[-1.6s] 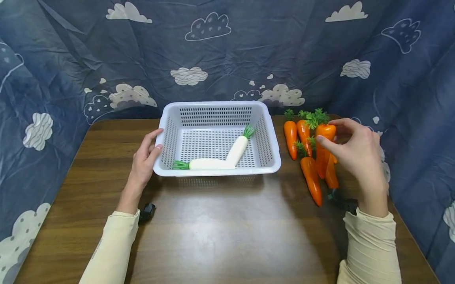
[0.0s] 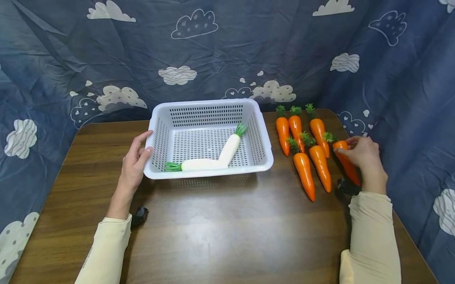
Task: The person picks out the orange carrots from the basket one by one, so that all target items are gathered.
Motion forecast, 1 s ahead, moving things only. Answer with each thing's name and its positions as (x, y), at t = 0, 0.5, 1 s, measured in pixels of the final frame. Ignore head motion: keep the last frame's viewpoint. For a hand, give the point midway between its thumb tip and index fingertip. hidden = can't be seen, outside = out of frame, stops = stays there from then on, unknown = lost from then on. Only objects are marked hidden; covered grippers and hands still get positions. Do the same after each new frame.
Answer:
right hand: (347, 147) (347, 146) (345, 132)

